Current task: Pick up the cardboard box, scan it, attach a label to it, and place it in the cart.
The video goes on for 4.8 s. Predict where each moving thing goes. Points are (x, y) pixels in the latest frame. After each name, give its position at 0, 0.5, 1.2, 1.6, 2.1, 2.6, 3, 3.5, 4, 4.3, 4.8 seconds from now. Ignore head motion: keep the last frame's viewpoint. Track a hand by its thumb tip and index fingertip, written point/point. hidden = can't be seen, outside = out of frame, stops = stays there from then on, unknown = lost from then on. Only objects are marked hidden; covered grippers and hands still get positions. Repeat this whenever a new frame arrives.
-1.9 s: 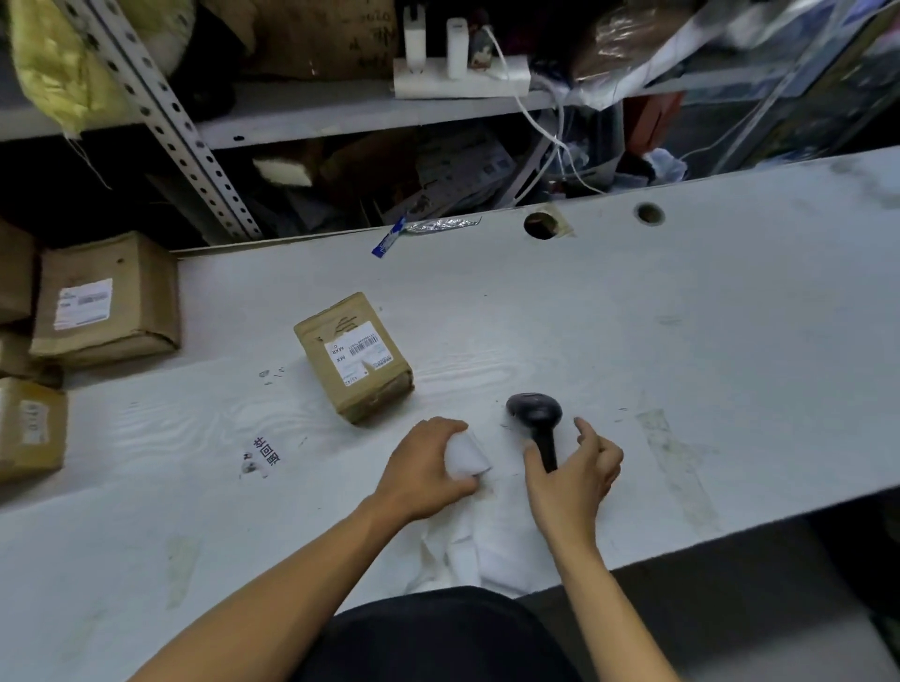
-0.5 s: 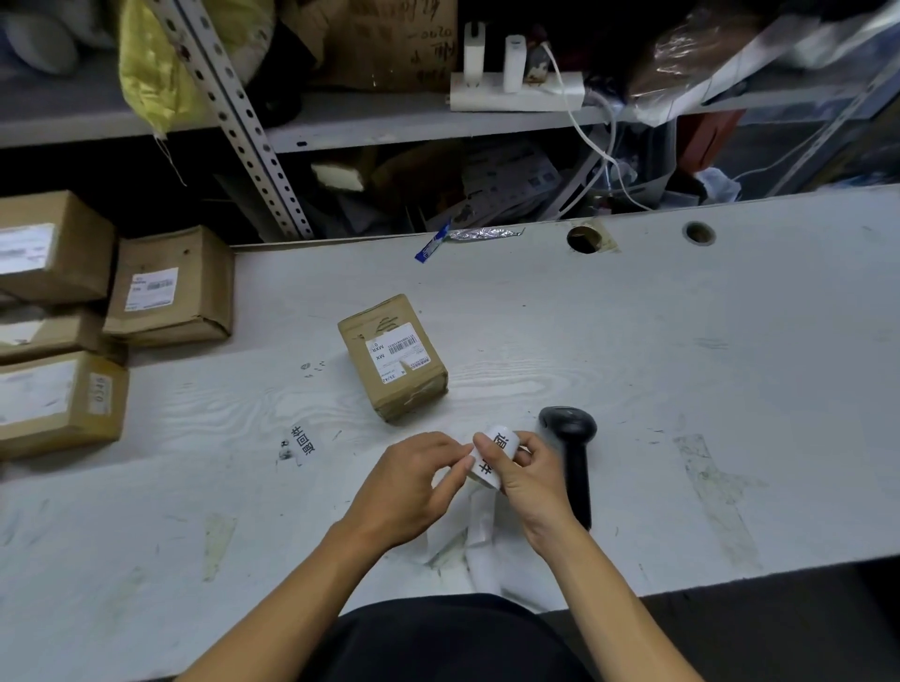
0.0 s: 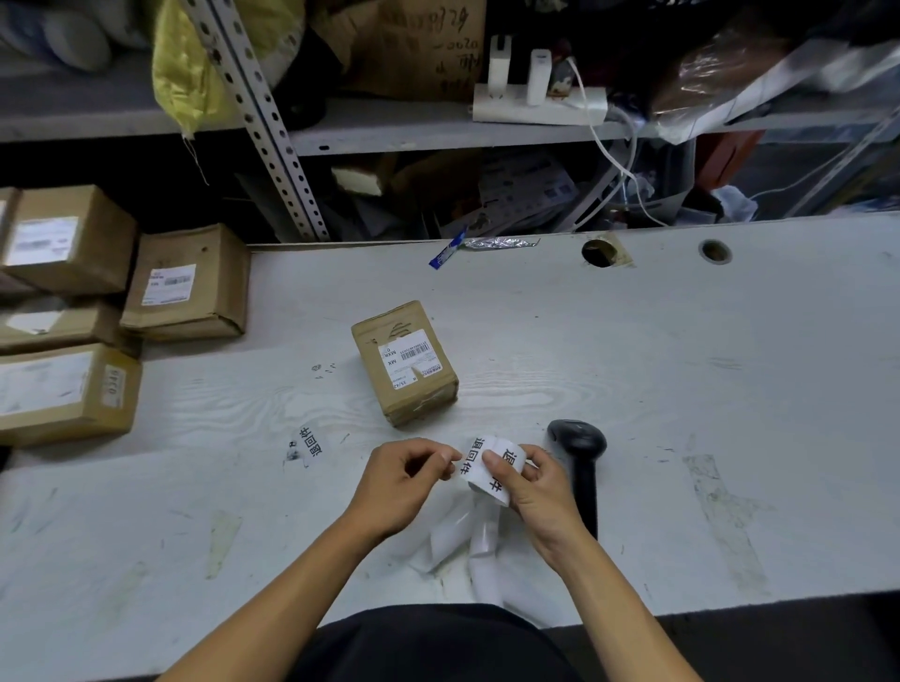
worn small cardboard box: (405, 363) (405, 363) (405, 363) (405, 363) (403, 352) (493, 377) outside hidden hidden hidden hidden
label roll with trailing backing paper: (495, 467) (502, 471) (490, 505) stops
white sticker with Chinese characters: (474, 460) (487, 474) (413, 434) (405, 403) (396, 369) (463, 418) outside hidden hidden hidden hidden
left hand: (446, 451)/(459, 456) (472, 466)/(482, 465) (411, 444)/(422, 416) (418, 424)/(399, 380) (402, 382)/(376, 346) (449, 385)/(454, 352) outside outside unknown
right hand: (484, 459)/(494, 453) (478, 459)/(491, 456) (428, 432)/(419, 415) (423, 409)/(433, 406) (426, 370)/(448, 356) (522, 421)/(522, 416) outside unknown

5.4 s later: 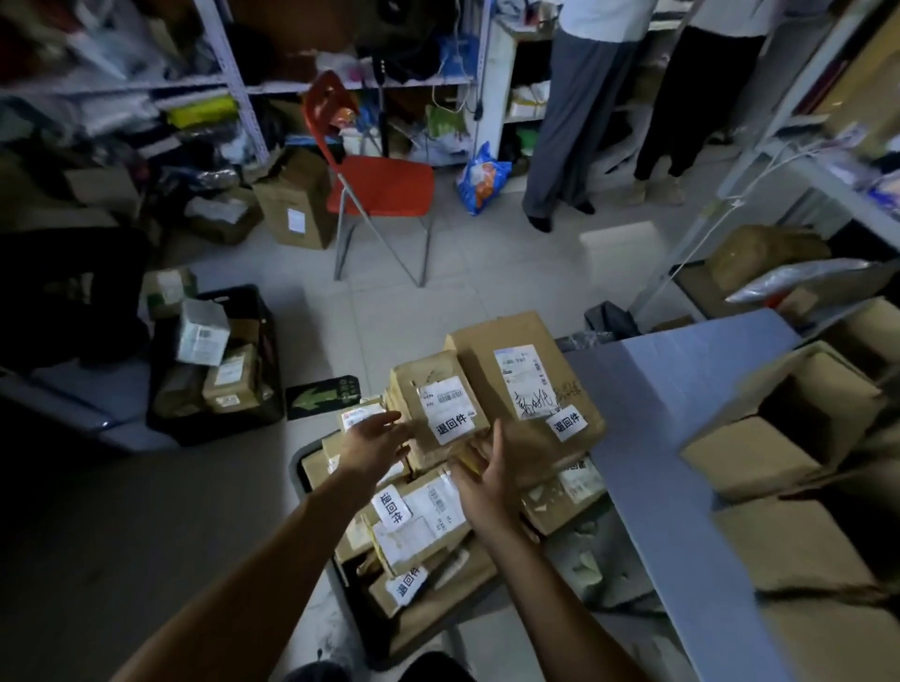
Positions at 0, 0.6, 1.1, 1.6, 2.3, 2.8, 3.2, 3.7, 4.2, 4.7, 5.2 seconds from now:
worn small cardboard box: (439, 408) (418, 450) hidden hidden hidden hidden hidden hidden hidden hidden hidden
white sticker with Chinese characters: (453, 423) (437, 460) hidden hidden hidden hidden hidden hidden hidden hidden hidden
left hand: (407, 431)/(402, 423) (224, 594)/(236, 572) unknown
right hand: (449, 462)/(497, 418) (261, 599)/(252, 583) outside unknown

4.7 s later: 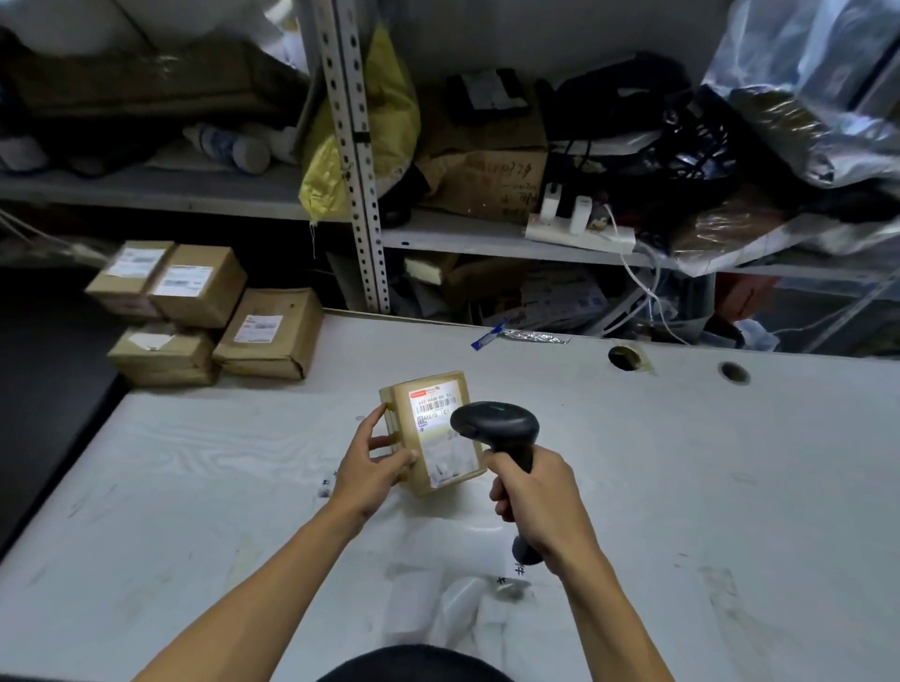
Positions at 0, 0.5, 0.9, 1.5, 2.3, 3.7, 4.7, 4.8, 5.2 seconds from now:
cardboard box with red-marked shipping label: (435, 432) (437, 434) (419, 424) (417, 426) (417, 426) (417, 426) (448, 418) (493, 424) outside
black barcode scanner: (509, 464) (534, 477) (572, 511) (588, 555) (589, 566) stops
label roll with trailing backing paper: (512, 565) (512, 565) (512, 565) (501, 551) (514, 528) (482, 555) stops
white sticker with Chinese characters: hidden hidden hidden hidden (510, 526) (427, 471) (438, 435) (480, 448) outside
left hand: (411, 447)/(384, 402) (414, 449)/(391, 406) (410, 451)/(388, 419) (518, 574)/(506, 511) (508, 529)/(506, 508) (434, 473)/(429, 457) (421, 432)/(414, 392) (460, 429)/(459, 386) outside
right hand: (491, 458)/(494, 485) (521, 465)/(527, 493) (560, 495)/(561, 521) (572, 560)/(613, 538) (502, 503)/(518, 506) (437, 475)/(437, 477) (481, 457)/(480, 441) (525, 475)/(526, 458) outside

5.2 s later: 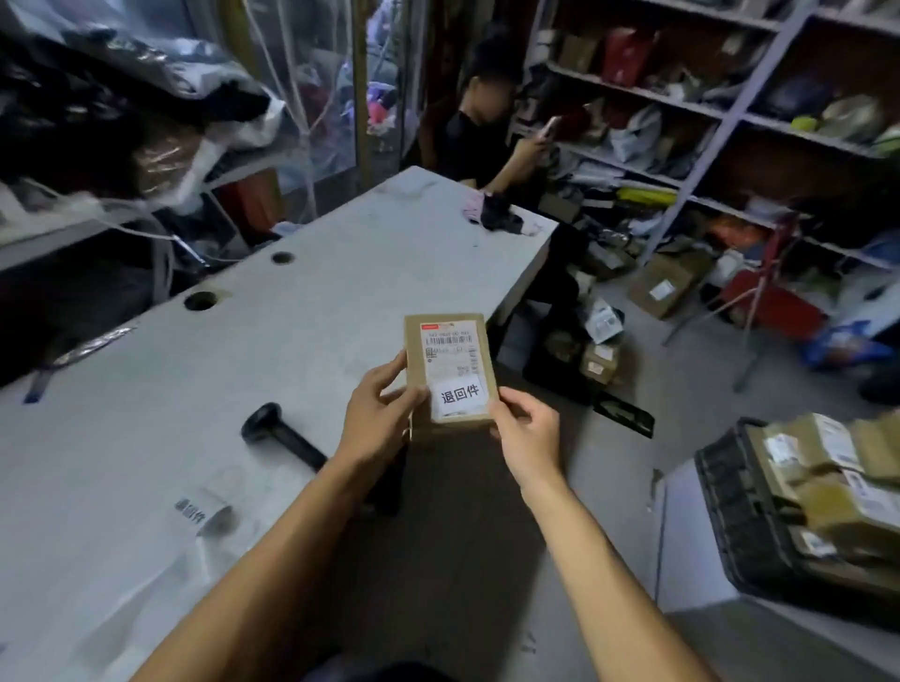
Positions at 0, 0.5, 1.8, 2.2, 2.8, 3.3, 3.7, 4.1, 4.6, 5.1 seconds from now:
cardboard box with red-marked shipping label: (450, 374) (827, 504) (895, 419) outside outside hidden hidden hidden hidden hidden
white sticker with Chinese characters: (458, 394) (857, 526) outside outside outside hidden hidden hidden hidden hidden
left hand: (422, 384)/(416, 344) (804, 500)/(797, 454) (876, 439)/(844, 419) (876, 437)/(843, 422) (830, 434)/(827, 433) (614, 457)/(598, 457) outside outside outside outside
right hand: (489, 402)/(492, 389) (862, 550)/(857, 545) (869, 449)/outside (870, 458)/outside (852, 446)/(856, 441) (649, 443)/(631, 426) (466, 571)/(441, 551) outside outside outside

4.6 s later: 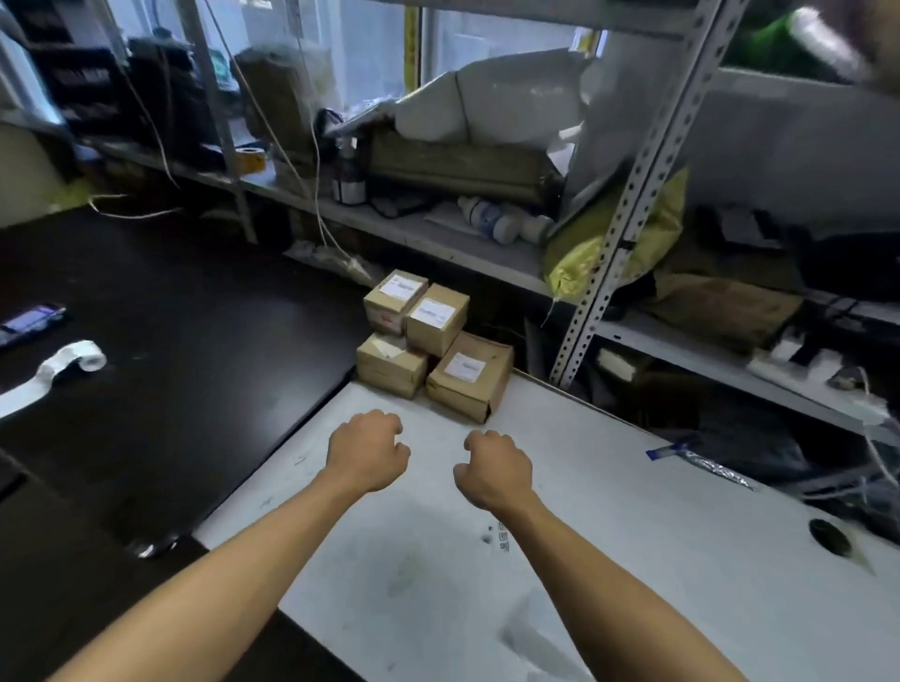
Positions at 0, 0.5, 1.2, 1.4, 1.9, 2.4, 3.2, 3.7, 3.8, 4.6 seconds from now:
narrow cardboard box with white shipping label: (436, 319) (439, 310) (523, 416) (587, 480) (631, 593) (596, 544) (547, 496) (540, 503) (537, 504) (538, 488)
black barcode scanner: outside outside outside outside outside (708, 658) (645, 542) (663, 557) (667, 560) (740, 647)
left hand: (402, 438)/(399, 422) (449, 333)/(407, 293) (484, 416)/(517, 366) (564, 461)/(565, 408) (631, 588)/(614, 536) (594, 542)/(584, 490) (542, 491)/(524, 441) (537, 497)/(515, 448) (534, 496)/(511, 450) (541, 494)/(527, 452)
right hand: (467, 461)/(470, 445) (465, 362)/(466, 346) (560, 403)/(561, 407) (601, 494)/(604, 497) outside (695, 634)/(691, 653) (628, 524)/(624, 542) (644, 542)/(645, 564) (647, 545)/(649, 567) (720, 616)/(715, 640)

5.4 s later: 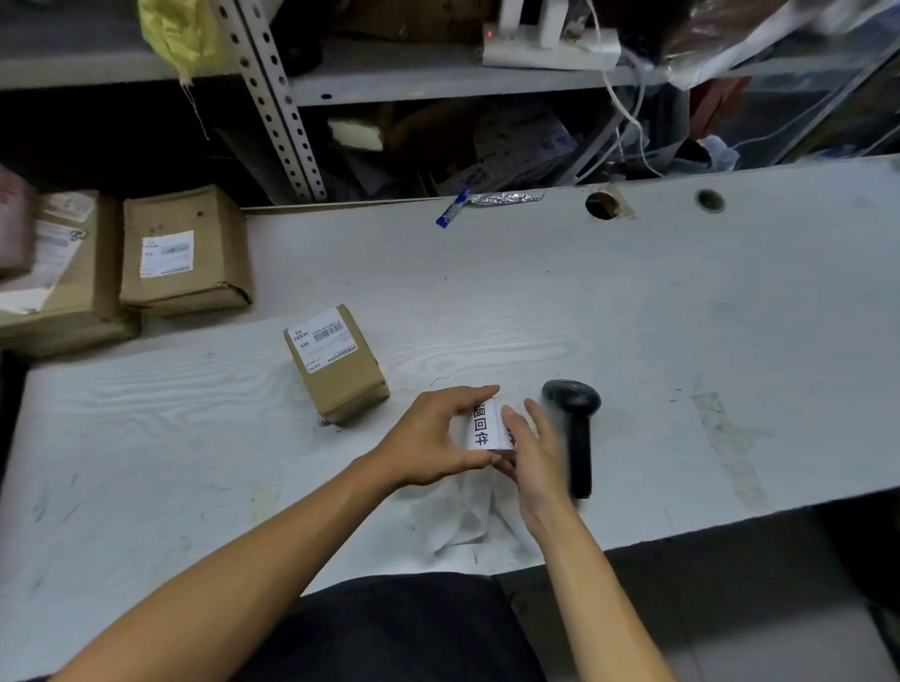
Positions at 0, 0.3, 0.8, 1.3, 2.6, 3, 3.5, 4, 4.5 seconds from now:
narrow cardboard box with white shipping label: (336, 363) (336, 363) (336, 363) (336, 363) (375, 354) (665, 503) outside outside outside
label roll with trailing backing paper: (491, 426) (465, 415) (472, 413) (481, 434) hidden hidden hidden hidden hidden
white sticker with Chinese characters: (481, 426) (450, 406) (460, 425) (400, 384) (382, 383) (651, 535) outside outside outside
left hand: (503, 454)/(497, 384) (474, 438)/(448, 393) (447, 415)/(455, 402) (374, 383)/(383, 386) (331, 373)/(337, 344) (614, 507)/(628, 458) outside outside outside
right hand: (502, 413)/(508, 401) (475, 405)/(468, 397) (462, 404)/(480, 404) (451, 411)/(464, 392) (412, 384)/(414, 376) (694, 565)/(704, 553) outside outside outside

